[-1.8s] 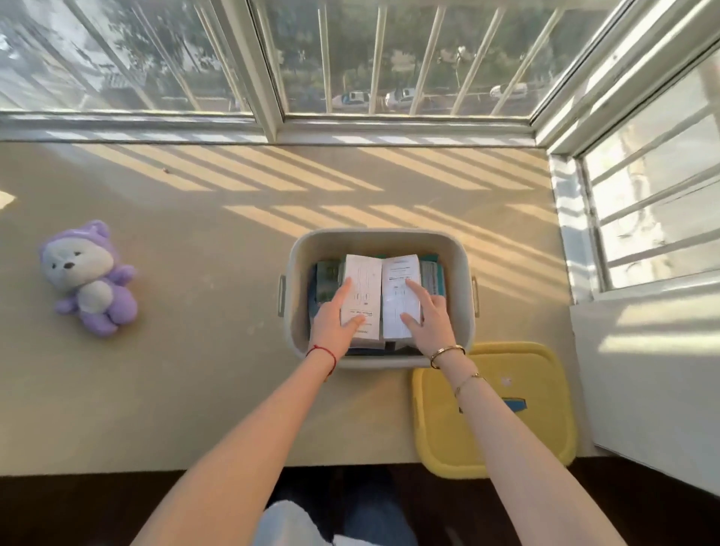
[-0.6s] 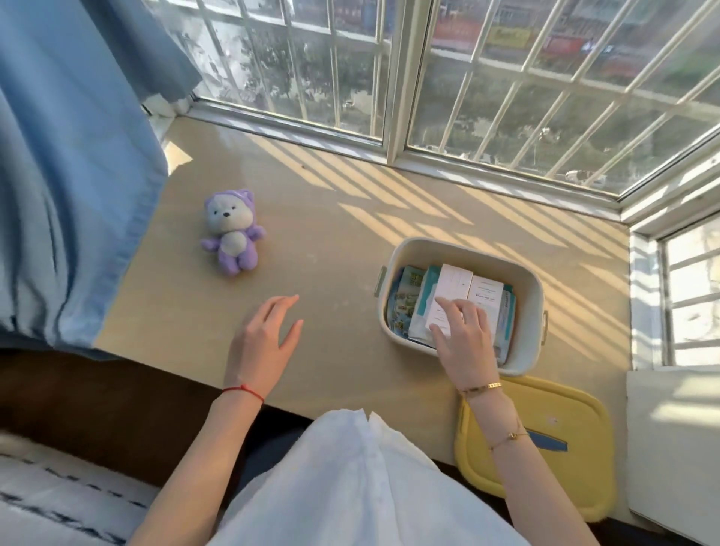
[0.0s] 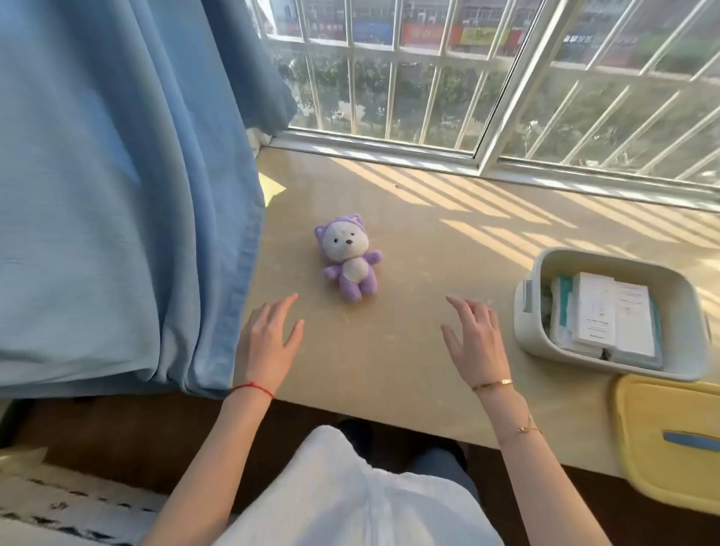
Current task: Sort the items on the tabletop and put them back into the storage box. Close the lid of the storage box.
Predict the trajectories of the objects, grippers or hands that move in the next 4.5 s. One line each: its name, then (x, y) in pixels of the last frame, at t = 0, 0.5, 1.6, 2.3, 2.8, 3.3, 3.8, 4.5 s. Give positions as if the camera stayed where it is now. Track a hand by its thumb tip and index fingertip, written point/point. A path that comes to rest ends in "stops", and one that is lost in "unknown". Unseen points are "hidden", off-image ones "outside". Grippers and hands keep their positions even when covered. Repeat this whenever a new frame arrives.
purple and white plush bear: (350, 258) (350, 258) (376, 264) (590, 304) (603, 306) (583, 303) (577, 309) (583, 308)
left hand: (298, 322)/(293, 297) (327, 278)/(312, 254) (364, 293)/(359, 272) (578, 343)/(572, 314) (591, 333)/(593, 313) (565, 332)/(566, 312) (565, 336)/(562, 318) (637, 375)/(620, 355)
right hand: (446, 328)/(451, 300) (418, 291)/(422, 266) (463, 317)/(470, 291) (691, 376)/(699, 348) outside (695, 355)/(694, 335) (709, 375)/(710, 353) outside

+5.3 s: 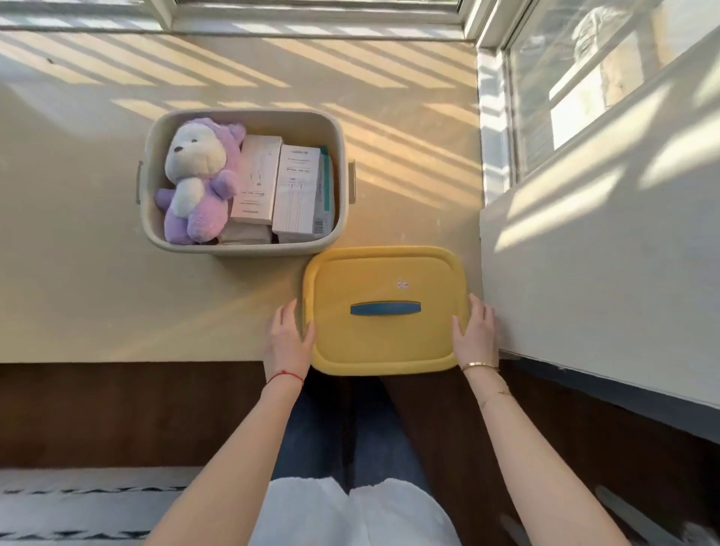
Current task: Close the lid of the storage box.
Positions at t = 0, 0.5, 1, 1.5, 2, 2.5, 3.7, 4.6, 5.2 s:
yellow lid with blue handle: (386, 310) (385, 311) (368, 341) (279, 271) (220, 177) (232, 164) (247, 175) stops
left hand: (311, 321)/(294, 301) (318, 322)/(295, 302) (282, 365)/(252, 339) (163, 298)/(117, 264) (112, 188)/(86, 157) (137, 179)/(116, 153) (152, 189)/(131, 173) (151, 196)/(135, 167) (154, 197)/(134, 169)
right hand: (455, 317)/(471, 297) (451, 314)/(469, 305) (453, 344)/(472, 324) (394, 279)/(416, 251) (321, 193)/(343, 173) (326, 169)/(344, 158) (333, 179)/(353, 159) (337, 185)/(350, 169) (337, 183)/(350, 170)

